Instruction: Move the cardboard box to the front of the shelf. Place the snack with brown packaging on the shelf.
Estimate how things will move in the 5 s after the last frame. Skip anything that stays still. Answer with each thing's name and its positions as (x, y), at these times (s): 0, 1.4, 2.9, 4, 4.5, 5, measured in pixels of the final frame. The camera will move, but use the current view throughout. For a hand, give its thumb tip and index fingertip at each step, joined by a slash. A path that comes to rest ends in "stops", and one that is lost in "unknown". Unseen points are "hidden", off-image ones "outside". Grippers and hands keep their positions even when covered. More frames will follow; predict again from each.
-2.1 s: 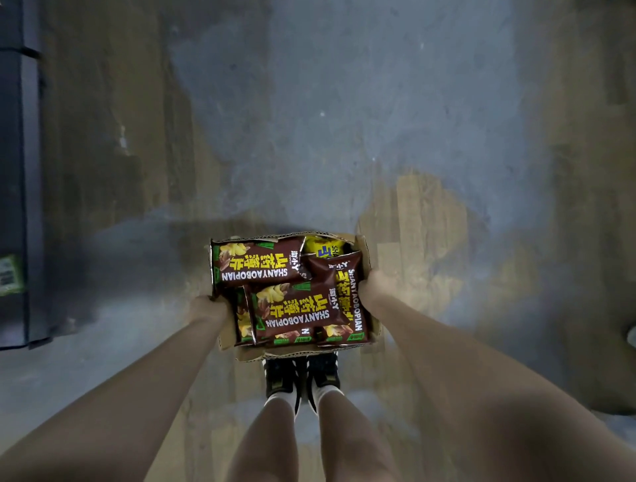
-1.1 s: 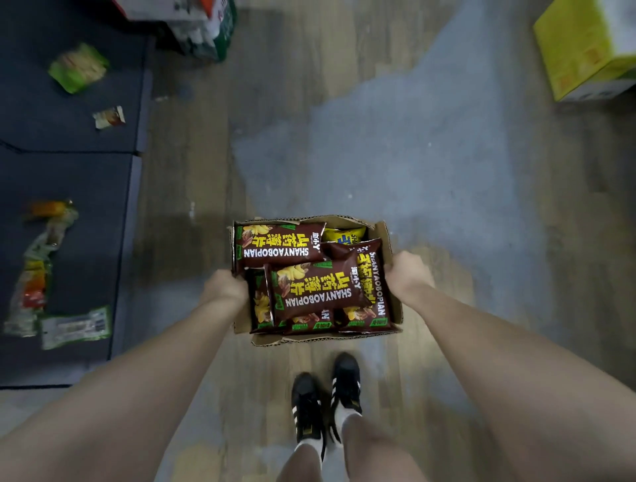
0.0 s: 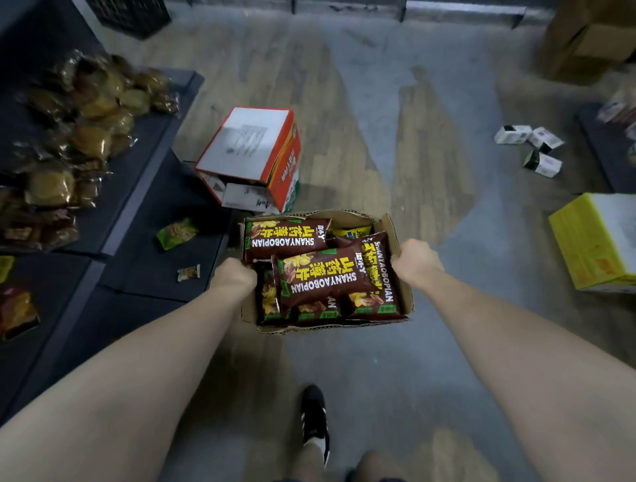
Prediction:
open cardboard box: (325, 271) (256, 77) (209, 67) stops
brown snack bag: (286, 236) (206, 40) (170, 69) (175, 75) (173, 72) (181, 75)
brown snack bag: (323, 274) (248, 60) (210, 64) (213, 69) (211, 73) (209, 56)
brown snack bag: (269, 296) (208, 68) (199, 70) (202, 69) (203, 61) (203, 61)
brown snack bag: (317, 311) (246, 53) (217, 29) (217, 26) (204, 12) (204, 12)
brown snack bag: (375, 276) (283, 29) (214, 2) (212, 1) outside outside
left hand: (249, 269)/(245, 274) (189, 75)/(192, 76) (178, 89)/(188, 100) (174, 94)/(167, 106) (188, 84)/(158, 70) (185, 83)/(161, 79)
right hand: (399, 256)/(401, 262) (301, 33)/(303, 34) (218, 36)/(221, 29) (204, 34)/(204, 38) (239, 77)/(205, 76) (215, 49)/(199, 62)

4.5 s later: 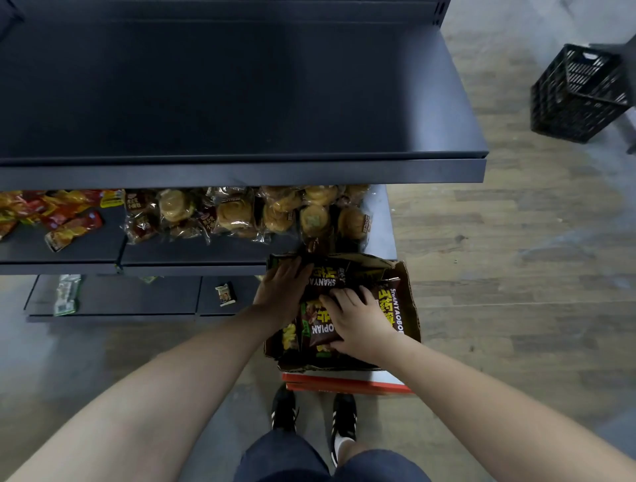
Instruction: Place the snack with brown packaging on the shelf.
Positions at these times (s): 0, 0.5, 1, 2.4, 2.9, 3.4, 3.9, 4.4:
brown snack bag: (313, 272) (315, 281) (306, 289) (285, 295) (205, 300) outside outside outside
brown snack bag: (338, 316) (349, 314) (351, 315) (318, 286) (262, 263) (102, 27) outside outside
left hand: (299, 297)/(308, 256) (302, 292)/(301, 261) (313, 308)/(291, 267) (274, 260)/(311, 283) (190, 254)/(192, 219) (20, 41)/outside (42, 9)/outside (90, 9)/outside
right hand: (338, 363)/(336, 307) (364, 319)/(337, 302) (368, 297)/(360, 278) (307, 258)/(308, 270) (209, 273)/(239, 207) outside outside outside

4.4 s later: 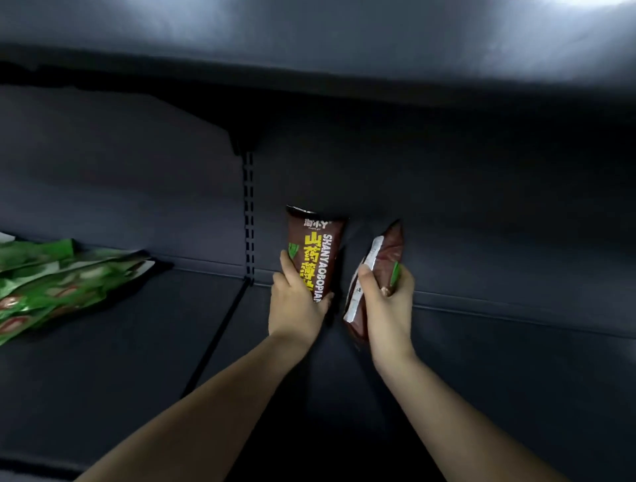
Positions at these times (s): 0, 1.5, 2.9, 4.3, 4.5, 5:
brown snack bag: (314, 260) (322, 231) stops
brown snack bag: (374, 281) (322, 298) (318, 278) (313, 277) (313, 285) (313, 285)
left hand: (333, 292)/(281, 249) (330, 277)/(324, 260) (306, 287)/(294, 249) (316, 308)/(276, 275) (304, 312)/(293, 302) outside
right hand: (361, 268)/(382, 258) (298, 313)/(358, 253) (321, 284)/(322, 281) (329, 292)/(337, 287) (362, 317)/(360, 326) outside

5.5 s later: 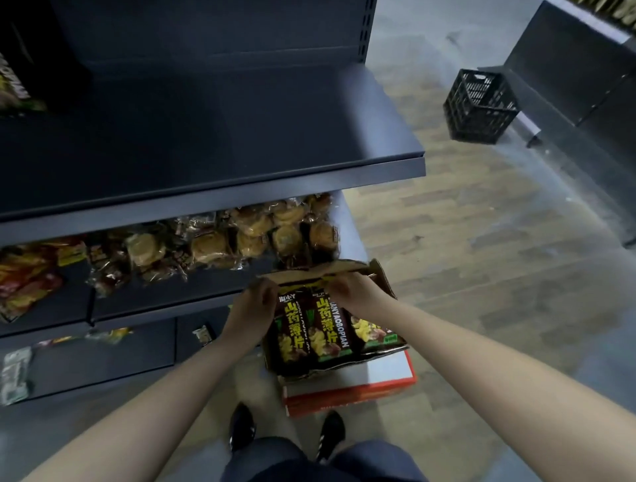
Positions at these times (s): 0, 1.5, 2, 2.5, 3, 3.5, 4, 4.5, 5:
brown snack bag: (292, 328) (290, 318) (292, 297) (289, 316) (212, 294) (34, 175) outside outside outside
brown snack bag: (328, 324) (327, 302) (327, 312) (312, 308) (235, 271) (68, 155) outside outside (0, 54)
left hand: (271, 285)/(279, 294) (308, 313)/(277, 301) (303, 304)/(283, 288) (290, 274)/(299, 283) (188, 261)/(195, 255) (35, 218)/(2, 129) outside (7, 105)/outside (4, 89)/outside
right hand: (331, 289)/(334, 299) (327, 305)/(332, 287) (337, 308)/(332, 305) (287, 292)/(292, 282) (208, 280)/(218, 247) (16, 126)/(49, 92) outside outside/(15, 29) outside/(37, 34)

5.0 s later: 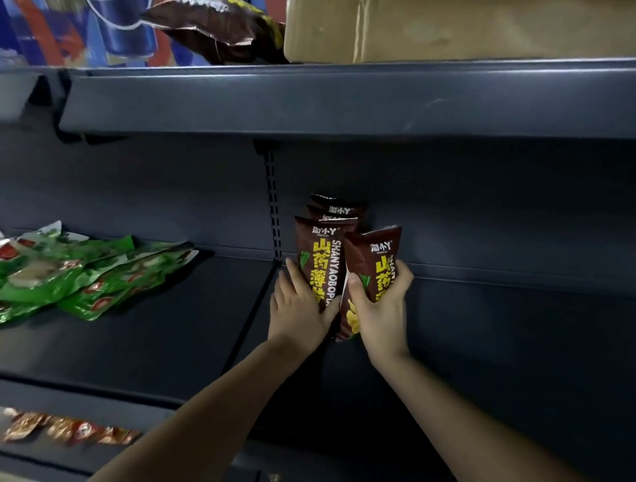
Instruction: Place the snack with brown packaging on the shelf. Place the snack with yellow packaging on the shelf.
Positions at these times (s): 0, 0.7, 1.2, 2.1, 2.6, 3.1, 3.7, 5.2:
brown snack bag: (323, 266) (324, 262) (328, 230) stops
brown snack bag: (369, 278) (371, 279) (344, 284) (328, 285) (327, 281) (328, 283) (318, 289) (326, 294)
left hand: (339, 293)/(287, 257) (344, 278)/(343, 250) (333, 269)/(342, 259) (313, 257)/(328, 260) (344, 333)/(323, 269) (344, 339)/(319, 277) (309, 240)/(318, 247) outside
right hand: (350, 276)/(385, 259) (356, 280)/(380, 271) (318, 310)/(340, 273) (314, 300)/(338, 264) (307, 293)/(340, 264) (317, 308)/(340, 266) (323, 269)/(341, 250) outside

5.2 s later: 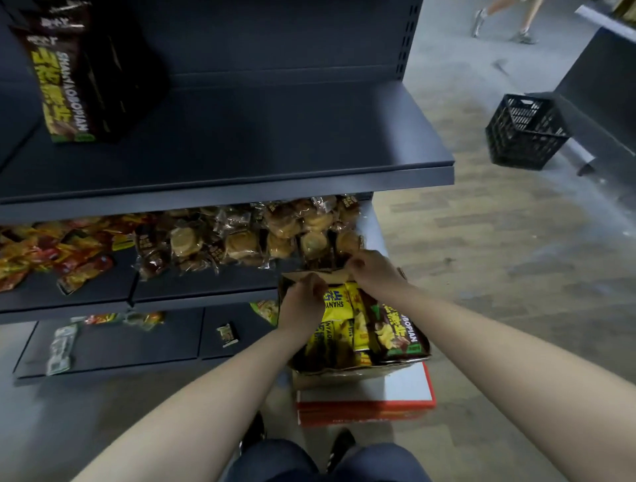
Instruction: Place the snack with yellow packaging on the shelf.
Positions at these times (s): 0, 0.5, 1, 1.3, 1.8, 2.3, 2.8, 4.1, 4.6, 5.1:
brown snack bag: (396, 328) (386, 308) (393, 315) (397, 311) (383, 302) (375, 296) (302, 263) (50, 97) (56, 74) outside
yellow snack bag: (354, 323) (354, 323) (363, 312) (362, 314) (351, 314) (338, 313) (277, 289) (87, 184) (104, 110) (124, 68)
left hand: (317, 287)/(325, 289) (342, 322)/(347, 321) (364, 315)/(357, 324) (346, 317)/(343, 319) (332, 315)/(327, 322) (340, 330)/(338, 294) (286, 254)/(311, 268) (82, 78)/(99, 87) (75, 68)/(96, 75) (60, 39)/(61, 39)
right hand: (351, 265)/(351, 281) (364, 315)/(401, 296) (380, 306)/(386, 308) (380, 298)/(381, 304) (372, 282)/(365, 294) (360, 269)/(350, 290) (284, 250)/(282, 265) (133, 68)/(102, 79) (88, 50)/(98, 95) (89, 42)/(133, 57)

